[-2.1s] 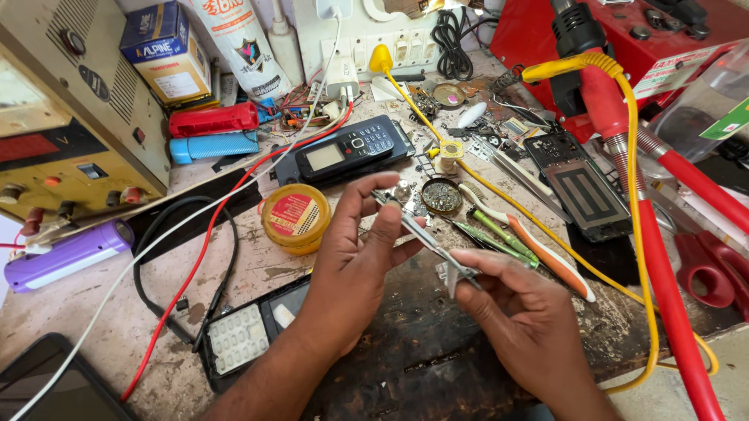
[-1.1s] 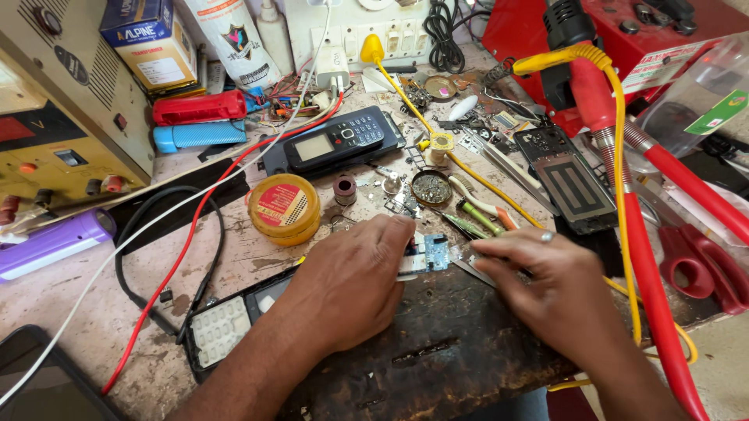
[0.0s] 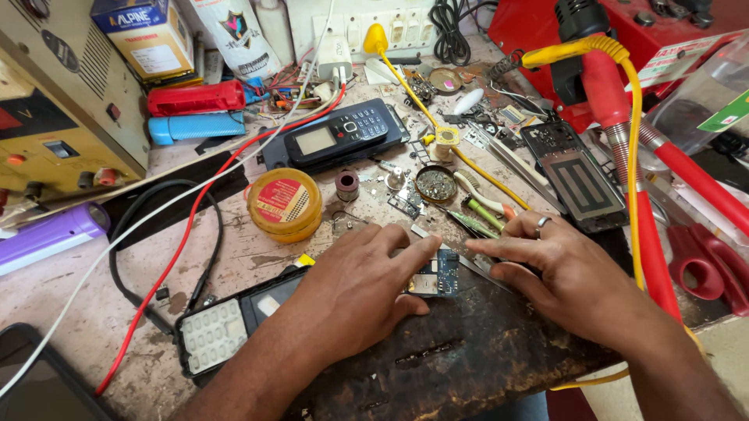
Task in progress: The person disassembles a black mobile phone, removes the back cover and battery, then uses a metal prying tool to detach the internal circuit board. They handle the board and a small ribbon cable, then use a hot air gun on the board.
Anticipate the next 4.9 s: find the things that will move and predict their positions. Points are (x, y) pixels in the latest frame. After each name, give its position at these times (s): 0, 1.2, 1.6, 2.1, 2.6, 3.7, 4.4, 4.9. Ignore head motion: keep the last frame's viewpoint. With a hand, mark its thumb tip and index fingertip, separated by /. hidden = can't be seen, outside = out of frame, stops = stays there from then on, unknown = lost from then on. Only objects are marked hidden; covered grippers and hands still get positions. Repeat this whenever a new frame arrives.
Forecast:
blue phone circuit board: (431, 274) (438, 304) (428, 289) (434, 276) (427, 282) (436, 281) (428, 274) (426, 278)
tiny metal connector: hidden (485, 240) (468, 271) (464, 282) (453, 288) (449, 269) (457, 271) (450, 274)
left hand: (424, 313)/(435, 241) (437, 336)/(444, 276) (434, 315)/(408, 271) (441, 310)/(423, 249) (442, 320)/(414, 261) (444, 317)/(426, 245) (434, 307)/(439, 245) (427, 315)/(439, 250)
right hand: (495, 277)/(469, 245) (489, 246)/(486, 226) (480, 280)/(473, 263) (469, 291)/(463, 290) (460, 297)/(461, 298) (465, 278)/(461, 263) (470, 280)/(466, 264) (465, 284)/(462, 269)

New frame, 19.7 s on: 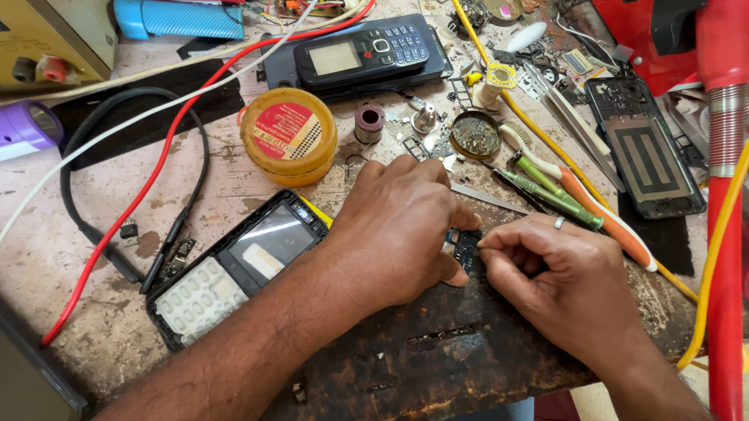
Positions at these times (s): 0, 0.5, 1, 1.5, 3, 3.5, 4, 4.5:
tiny metal connector: (477, 247) (478, 245) (478, 244) (492, 238) (487, 243) stops
left hand: (455, 290)/(477, 223) (457, 287)/(477, 222) (454, 288)/(475, 224) (460, 288)/(482, 220) (471, 278)/(472, 214) stops
right hand: (488, 256)/(491, 245) (490, 256)/(492, 245) (491, 257)/(494, 246) (507, 253)/(506, 233) (506, 251)/(496, 236) (504, 251)/(494, 236) (499, 252)/(493, 237) (497, 256)/(495, 241)

